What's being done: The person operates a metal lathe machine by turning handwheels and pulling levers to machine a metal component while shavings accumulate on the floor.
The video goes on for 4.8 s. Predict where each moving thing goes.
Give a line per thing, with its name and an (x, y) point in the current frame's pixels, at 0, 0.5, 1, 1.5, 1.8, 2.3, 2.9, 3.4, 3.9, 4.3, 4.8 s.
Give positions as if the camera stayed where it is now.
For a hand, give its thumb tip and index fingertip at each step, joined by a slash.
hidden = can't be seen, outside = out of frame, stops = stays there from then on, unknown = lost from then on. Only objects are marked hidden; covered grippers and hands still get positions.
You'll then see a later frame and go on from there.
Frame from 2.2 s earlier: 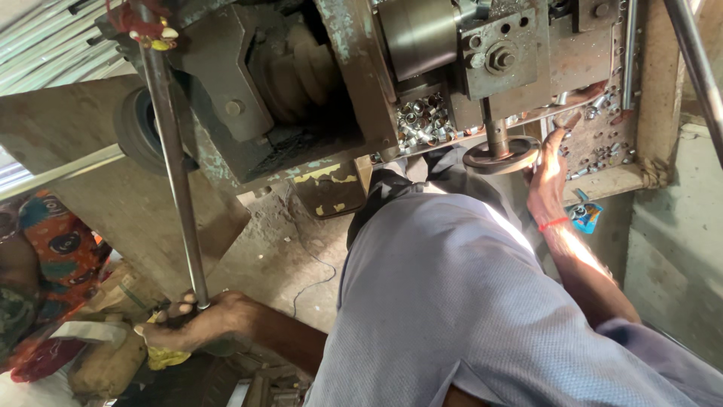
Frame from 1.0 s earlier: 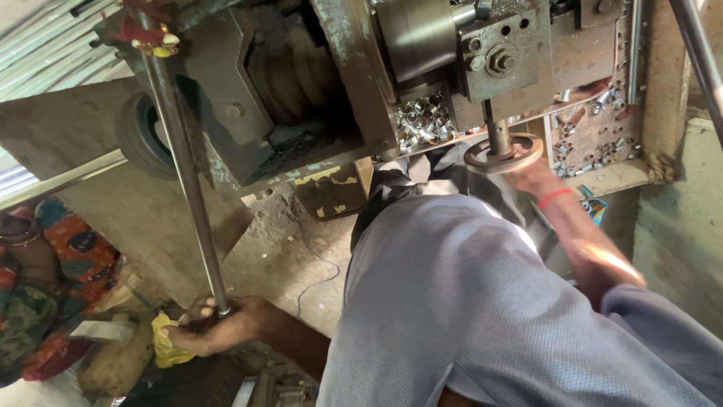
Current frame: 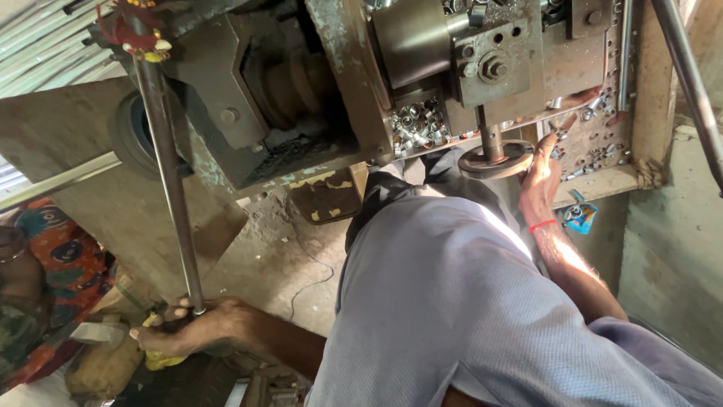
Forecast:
long steel lever: (171, 184) (171, 183) (170, 182) (176, 181) (171, 183) (172, 185) (171, 183) (174, 183) (185, 188) (173, 189) (174, 191)
left hand: (133, 336)/(150, 323) (136, 336)/(148, 321) (136, 333)/(146, 318) (148, 339)/(162, 324) (132, 336)/(148, 322) (134, 336)/(152, 321) (133, 336)/(150, 322) (148, 337)/(161, 324) (160, 338)/(179, 326) (132, 339)/(148, 326) (133, 337)/(154, 324)
right hand: (555, 136)/(528, 169) (540, 147)/(519, 172) (495, 175)/(487, 177) (475, 168)/(472, 160) (501, 166)/(493, 161) (556, 141)/(529, 173) (467, 173)/(469, 176) (472, 181)/(472, 173) (456, 167)/(451, 161) (492, 177)/(483, 180) (530, 159)/(509, 174)

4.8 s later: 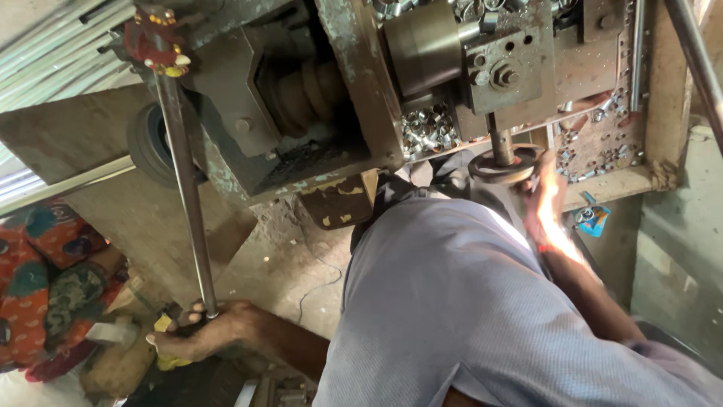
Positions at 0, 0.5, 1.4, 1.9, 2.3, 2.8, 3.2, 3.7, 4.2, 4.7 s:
long steel lever: (188, 196) (187, 195) (188, 192) (198, 195) (200, 195) (206, 197) (209, 194) (204, 191) (189, 191) (188, 193)
left hand: (148, 340)/(168, 326) (147, 341)/(167, 327) (156, 339)/(173, 327) (178, 339)/(181, 331) (181, 344)/(185, 325) (216, 314)/(191, 327) (217, 316)/(195, 326) (187, 335)/(193, 326) (147, 339)/(165, 323) (147, 337)/(164, 324)
right hand: (541, 162)/(519, 177) (567, 140)/(536, 171) (489, 192)/(484, 182) (470, 169)/(457, 161) (491, 155)/(479, 146) (473, 165)/(473, 160) (471, 171)/(475, 158) (474, 161)/(471, 156) (518, 175)/(501, 171) (547, 158)/(525, 187)

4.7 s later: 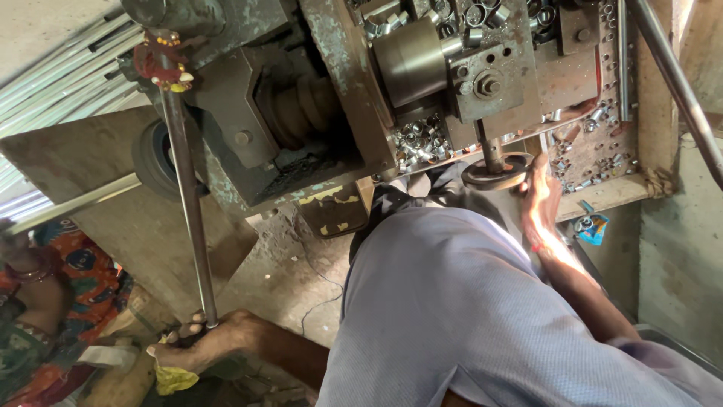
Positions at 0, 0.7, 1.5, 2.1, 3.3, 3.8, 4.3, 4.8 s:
left hand: (148, 352)/(165, 339) (151, 352)/(163, 336) (167, 356)/(184, 338) (146, 351)/(166, 338) (149, 353)/(166, 338) (154, 354)/(169, 339) (149, 355)/(165, 340) (147, 354)/(166, 339)
right hand: (538, 166)/(520, 194) (557, 146)/(531, 181) (476, 188)/(466, 181) (503, 176)/(495, 174) (501, 175)/(497, 187) (487, 196)/(474, 192) (472, 194)/(464, 190) (494, 184)/(489, 196)

